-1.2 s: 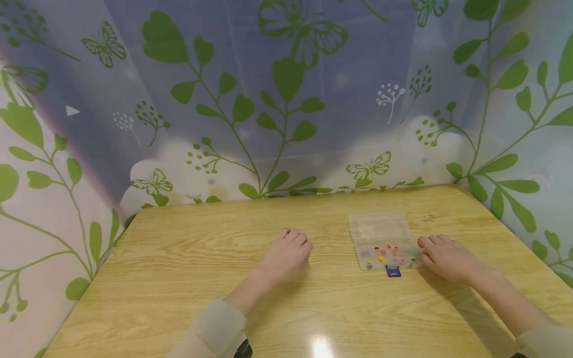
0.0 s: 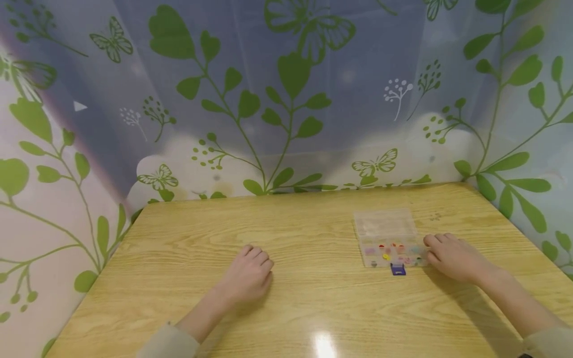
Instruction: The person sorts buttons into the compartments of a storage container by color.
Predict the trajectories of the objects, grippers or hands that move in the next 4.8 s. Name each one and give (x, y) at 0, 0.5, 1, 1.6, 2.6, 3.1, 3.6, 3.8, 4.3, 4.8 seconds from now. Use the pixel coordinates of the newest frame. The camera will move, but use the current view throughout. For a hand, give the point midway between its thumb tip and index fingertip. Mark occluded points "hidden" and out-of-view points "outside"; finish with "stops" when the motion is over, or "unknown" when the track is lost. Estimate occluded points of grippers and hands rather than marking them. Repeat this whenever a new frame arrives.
left hand: (271, 264) (261, 274) (262, 278) (263, 277) (283, 269) (301, 255) (325, 245) (334, 243) (351, 241) (367, 246)

